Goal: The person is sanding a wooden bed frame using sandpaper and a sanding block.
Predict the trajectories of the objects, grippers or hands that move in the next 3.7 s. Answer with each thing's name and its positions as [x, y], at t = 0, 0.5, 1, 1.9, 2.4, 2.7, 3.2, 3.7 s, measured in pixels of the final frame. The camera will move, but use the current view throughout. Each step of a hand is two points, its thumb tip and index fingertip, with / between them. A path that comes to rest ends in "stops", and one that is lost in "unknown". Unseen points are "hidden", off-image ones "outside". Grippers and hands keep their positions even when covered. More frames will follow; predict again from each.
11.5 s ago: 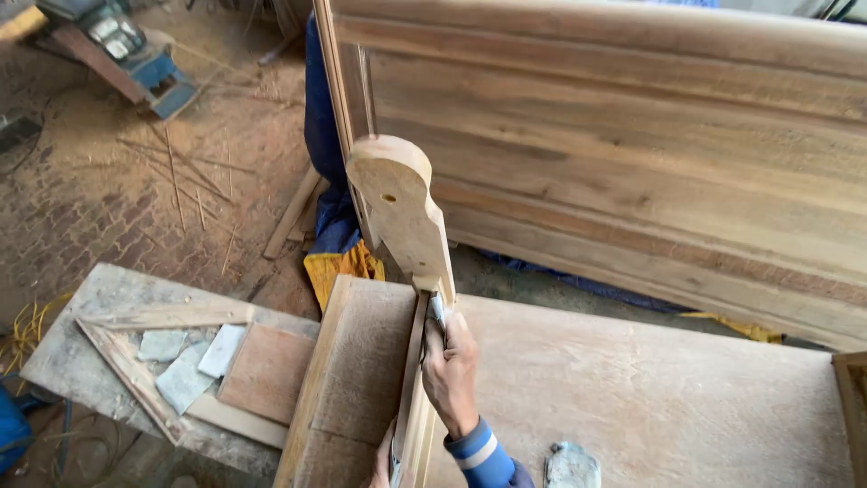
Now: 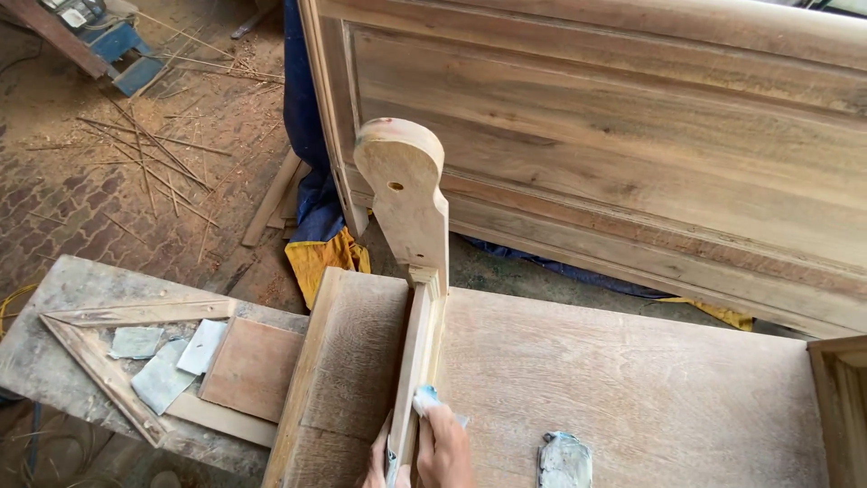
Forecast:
folded blue-white sandpaper: [427, 400] [452, 283] [440, 295] [446, 300] [449, 293] [450, 307] [444, 296] [440, 279]
right hand: [430, 413]/[424, 402] [453, 297]/[450, 285] [443, 300]/[443, 286] [449, 308]/[446, 295] [450, 305]/[446, 296] [451, 311]/[447, 300] [445, 313]/[443, 302] [442, 299]/[438, 287]

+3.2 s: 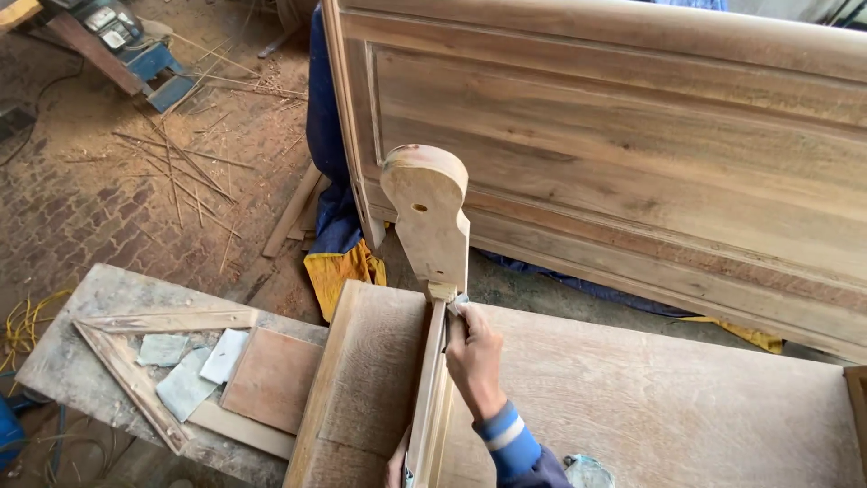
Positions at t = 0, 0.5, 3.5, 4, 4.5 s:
folded blue-white sandpaper: [457, 305] [452, 289] [452, 277] [435, 286] [464, 297]
right hand: [457, 322]/[455, 311] [454, 309]/[450, 296] [450, 301]/[434, 285] [432, 311]/[419, 294] [455, 322]/[444, 304]

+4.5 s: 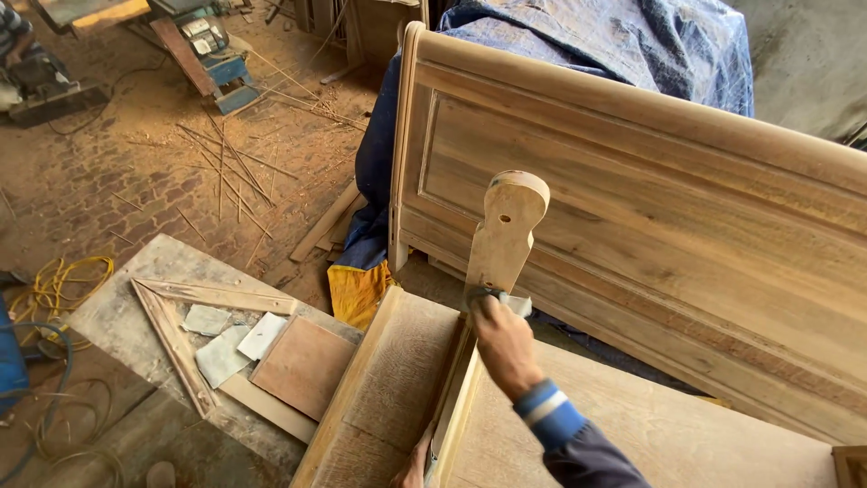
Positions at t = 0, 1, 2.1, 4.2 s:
folded blue-white sandpaper: [496, 300] [502, 296] [461, 284] [478, 299]
left hand: [426, 483]/[424, 450] [413, 442]/[414, 409] [413, 439]/[416, 404] unknown
right hand: [485, 320]/[478, 303] [496, 314]/[488, 296] [462, 309]/[449, 293] [473, 315]/[474, 303]

